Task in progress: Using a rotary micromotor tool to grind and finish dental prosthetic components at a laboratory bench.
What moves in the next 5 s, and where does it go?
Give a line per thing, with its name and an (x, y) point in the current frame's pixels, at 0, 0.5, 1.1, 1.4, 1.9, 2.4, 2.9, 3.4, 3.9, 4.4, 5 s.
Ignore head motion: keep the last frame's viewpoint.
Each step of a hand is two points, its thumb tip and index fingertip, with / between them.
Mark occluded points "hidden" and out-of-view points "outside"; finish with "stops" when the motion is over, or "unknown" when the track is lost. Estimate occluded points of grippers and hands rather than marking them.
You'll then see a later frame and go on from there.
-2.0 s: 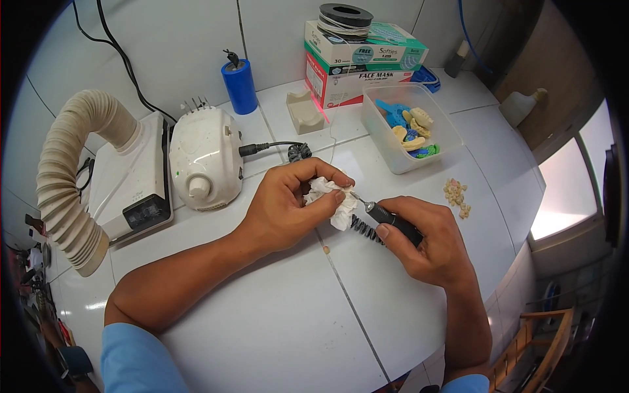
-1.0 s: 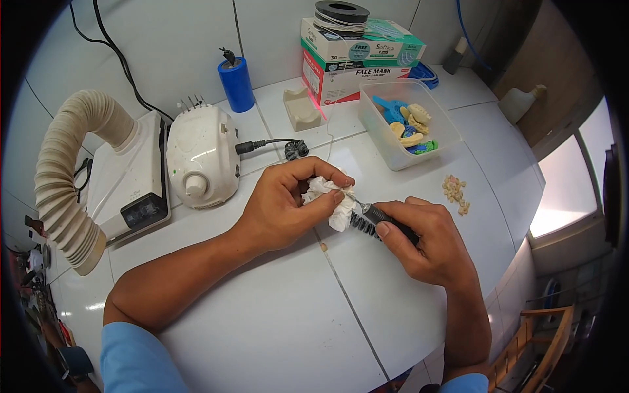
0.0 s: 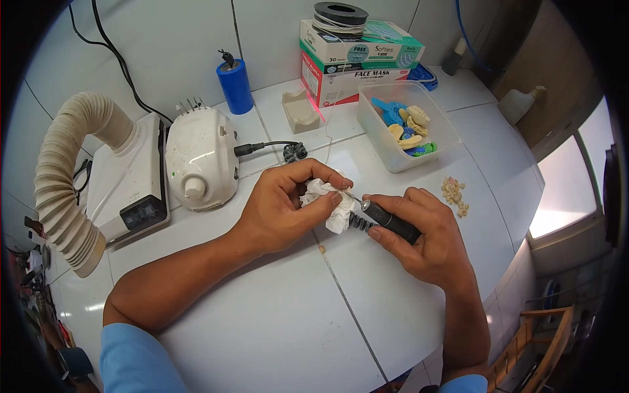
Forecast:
black rotary micromotor handpiece: (390, 221) (390, 220) (389, 222) (389, 221) (395, 219) (388, 226) (392, 224) (397, 218) (376, 244) (393, 219) (378, 236)
dental model in white tissue: (329, 203) (330, 206) (330, 204) (330, 203) (330, 202) (331, 203) (331, 204) (325, 191) (402, 98) (428, 125) (428, 125)
left hand: (333, 200)/(340, 189) (333, 202)/(342, 189) (333, 200)/(340, 187) (334, 200)/(342, 188) (333, 200)/(341, 188) (333, 200)/(341, 189) (334, 199)/(341, 188) (327, 186)/(332, 174) (393, 98)/(396, 77) (401, 100)/(408, 93) (329, 219)/(332, 195)
right hand: (374, 235)/(374, 201) (375, 234)/(374, 201) (374, 234)/(372, 204) (374, 234)/(373, 203) (378, 231)/(377, 202) (376, 235)/(371, 210) (380, 232)/(375, 208) (380, 226)/(384, 205) (363, 258)/(368, 237) (377, 231)/(385, 222) (363, 245)/(377, 240)

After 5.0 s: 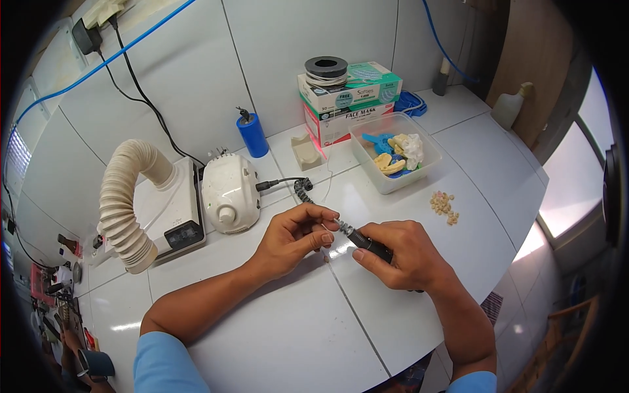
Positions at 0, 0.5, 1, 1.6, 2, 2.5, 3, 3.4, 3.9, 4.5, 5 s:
black rotary micromotor handpiece: (371, 246) (371, 253) (373, 251) (381, 231) (381, 242) (378, 253) (372, 254) (366, 260) stops
left hand: (330, 234)/(333, 216) (335, 245)/(336, 238) (333, 239)/(334, 231) (325, 227)/(325, 227) (321, 266)/(330, 249) (316, 264)/(318, 255) (320, 261)/(321, 252) stops
right hand: (358, 253)/(372, 249) (357, 263)/(361, 249) (360, 262)/(364, 247) (367, 241)/(365, 218) (373, 251)/(367, 231) (364, 261)/(377, 253) (357, 264)/(376, 256) (352, 269)/(370, 260) stops

